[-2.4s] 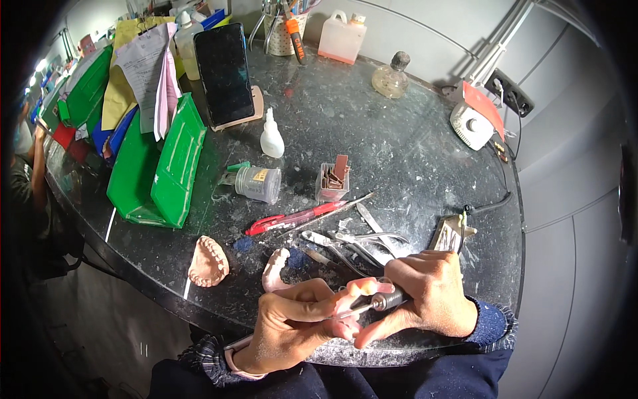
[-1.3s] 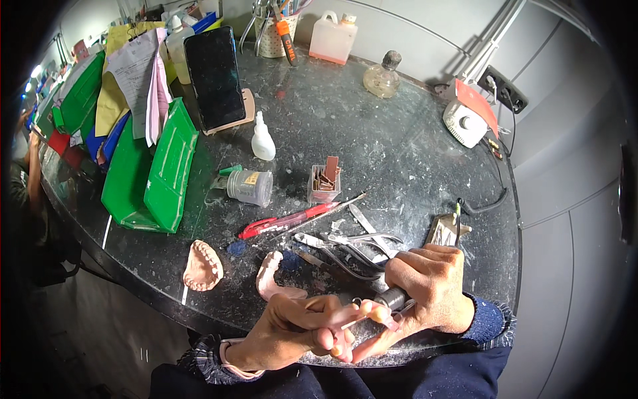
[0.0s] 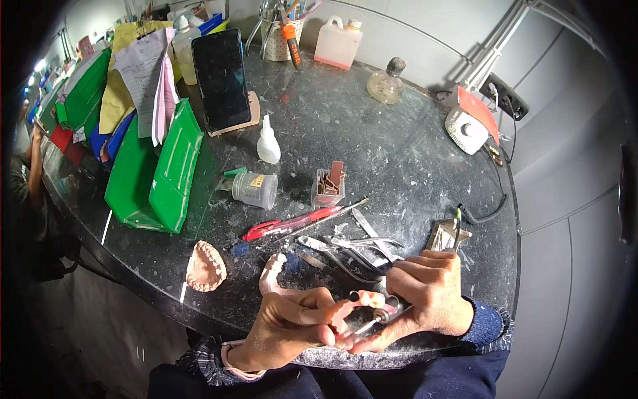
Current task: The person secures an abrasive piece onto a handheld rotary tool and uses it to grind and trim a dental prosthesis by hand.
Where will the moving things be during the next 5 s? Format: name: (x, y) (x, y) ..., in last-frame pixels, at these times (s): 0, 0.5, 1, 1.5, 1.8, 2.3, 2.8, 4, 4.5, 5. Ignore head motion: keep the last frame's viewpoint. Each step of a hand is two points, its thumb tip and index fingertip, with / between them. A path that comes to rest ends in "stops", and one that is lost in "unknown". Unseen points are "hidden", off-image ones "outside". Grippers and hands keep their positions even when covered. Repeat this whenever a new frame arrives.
pink partial denture: (351, 311) (345, 315) (352, 331) (363, 340) (363, 330) (362, 328) (362, 323) (355, 327) (355, 321) (352, 312)
left hand: (329, 335)/(337, 324) (325, 323)/(335, 307) (330, 331)/(338, 305) (340, 335)/(349, 319) (337, 329)/(347, 317) (337, 326)/(348, 313) (335, 323)/(352, 308) (326, 333)/(345, 312) (332, 331)/(343, 312) (333, 320)/(350, 298)
right hand: (357, 341)/(411, 290) (362, 334)/(410, 281) (362, 334)/(402, 286) (371, 319)/(401, 287) (363, 326)/(402, 286) (366, 317)/(403, 284) (383, 306)/(409, 285) (355, 334)/(405, 284) (355, 328)/(405, 276) (357, 329)/(404, 274)

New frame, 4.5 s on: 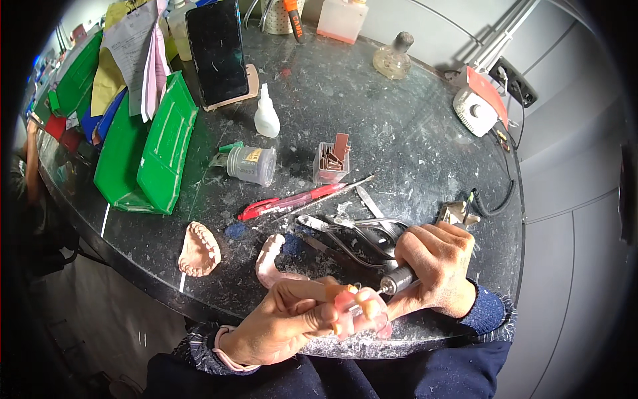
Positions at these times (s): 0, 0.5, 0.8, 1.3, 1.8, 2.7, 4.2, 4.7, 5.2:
pink partial denture: (360, 310) (357, 300) (358, 300) (361, 290) (363, 282) (338, 276) (359, 354) stops
rotary handpiece: (402, 278) (400, 283) (400, 274) (420, 283) (423, 283) (425, 307) (405, 300) (404, 303) (403, 306)
left hand: (334, 321)/(347, 300) (336, 310)/(355, 285) (335, 310)/(351, 287) (332, 303)/(351, 291) (333, 305)/(342, 289) (337, 294)/(345, 268) (343, 327)/(345, 317) (346, 328)/(349, 319) (345, 333)/(352, 319)
right hand: (359, 316)/(414, 262) (361, 318)/(412, 259) (361, 313)/(411, 256) (372, 300)/(418, 267) (408, 273)/(421, 270) (388, 307)/(368, 296) (373, 308)/(403, 278) (373, 306)/(406, 276) (378, 298)/(404, 274)

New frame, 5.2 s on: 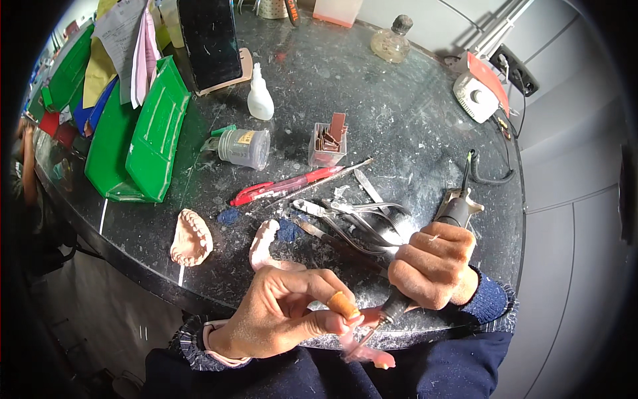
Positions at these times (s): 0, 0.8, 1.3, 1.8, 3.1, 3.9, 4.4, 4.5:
pink partial denture: (359, 349) (358, 342) (357, 340) (353, 339) (332, 298) (327, 301) stops
rotary handpiece: (404, 296) (407, 288) (401, 292) (410, 282) (485, 100) (414, 297) (460, 222) (439, 137)
left hand: (343, 326)/(350, 311) (363, 319)/(358, 313) (360, 316)/(354, 309) (347, 314)/(346, 306) (315, 328)/(314, 317) (344, 342)/(261, 229) (65, 318)/(75, 302) (60, 327)/(48, 297)
right hand: (377, 287)/(405, 262) (405, 275)/(410, 264) (404, 281)/(414, 268) (398, 272)/(420, 254) (474, 96)/(485, 92) (360, 337)/(393, 277) (412, 242)/(446, 223) (388, 144)/(409, 126)

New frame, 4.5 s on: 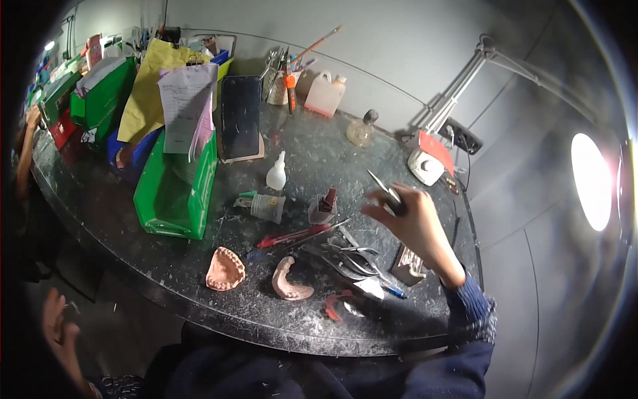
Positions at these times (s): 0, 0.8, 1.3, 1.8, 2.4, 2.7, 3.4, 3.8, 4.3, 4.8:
rotary handpiece: (396, 202) (360, 198) (416, 185) (400, 256) (395, 241) (391, 257) (385, 275) (385, 284) (352, 293) (350, 299)
red-brown sandpaper strip: (331, 198) (331, 206) (358, 206) (330, 263) (324, 248) (336, 264) hidden hidden hidden (311, 264)
left hand: (55, 331)/(46, 297) (79, 314)/(72, 288) (156, 301)/(155, 287) (328, 274)/(321, 249) (320, 263)/(311, 227) (324, 273)/(320, 253) (340, 288)/(334, 279) (339, 293)/(328, 272) (303, 278)/(295, 288) (284, 283)/(293, 282)
right hand: (365, 209)/(377, 197) (341, 202)/(346, 195) (381, 192)/(380, 185) (345, 265)/(353, 251) (354, 234)/(360, 225) (343, 265)/(343, 252) (344, 293)/(346, 288) (356, 302)/(338, 274) (323, 311)/(341, 278) (321, 317)/(335, 288)

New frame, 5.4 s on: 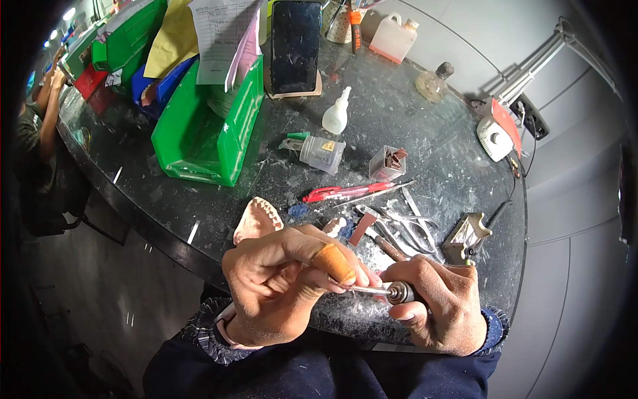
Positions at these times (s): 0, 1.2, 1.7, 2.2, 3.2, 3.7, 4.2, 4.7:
pink partial denture: (379, 289) (379, 289) (379, 289) (379, 289) (354, 298) (350, 284) (353, 290) (358, 284)
rotary handpiece: (407, 292) (393, 283) (384, 294) (465, 227) (503, 150) (500, 141) (500, 143) (506, 143)
small torn sandpaper piece: (342, 285) (333, 266) (392, 215) (432, 175) hidden hidden hidden (496, 112)
left hand: (353, 267)/(334, 272) (340, 277)/(339, 225) (332, 301)/(312, 296) (371, 302)/(381, 254) (371, 338)/(372, 263) (366, 329)/(364, 248) (370, 333)/(365, 251) (367, 330)/(362, 238)
right hand: (384, 322)/(392, 278) (371, 304)/(381, 273) (359, 310)/(386, 288) (455, 234)/(467, 210) (498, 143)/(499, 139) (493, 139)/(502, 132) (492, 140)/(502, 137) (482, 138)/(503, 149)

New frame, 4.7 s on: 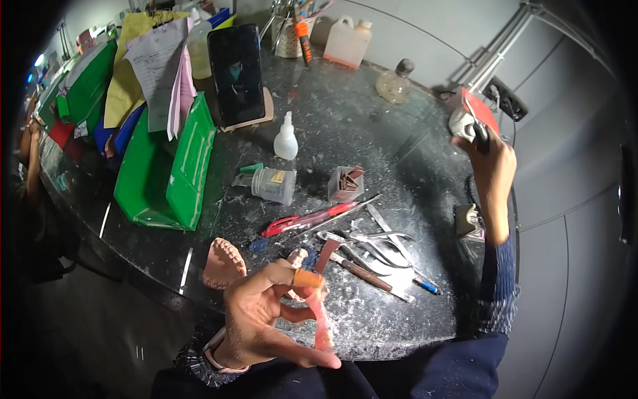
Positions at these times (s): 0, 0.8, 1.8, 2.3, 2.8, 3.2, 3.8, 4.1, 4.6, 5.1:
pink partial denture: (320, 317) (333, 321) (336, 338) (339, 347) (338, 348) (331, 330) (330, 322) (328, 317) (327, 323) (326, 336)
rotary handpiece: (481, 137) (381, 295) (386, 310) (388, 314) (390, 317) (385, 320) (380, 311) (377, 307) (379, 307) (379, 312)
small torn sandpaper piece: (467, 105) (331, 322) (342, 345) (345, 347) (345, 350) hidden hidden hidden (330, 326) (325, 334)
left hand: (332, 362)/(316, 274) (335, 358)/(335, 281) (330, 382)/(336, 301) (325, 387)/(318, 317) (340, 379)/(343, 327) (337, 338)/(345, 339) (334, 330)/(350, 333) (328, 323)/(354, 324) (320, 320)/(342, 335) (336, 331)/(317, 349)
right hand: (454, 136)/(480, 143) (344, 313)/(399, 285) (347, 323)/(397, 289) (351, 326)/(397, 292) (352, 333)/(403, 297) (357, 332)/(399, 293) (362, 333)/(392, 286) (363, 324)/(395, 285) (364, 324)/(397, 285) (347, 335)/(405, 294)

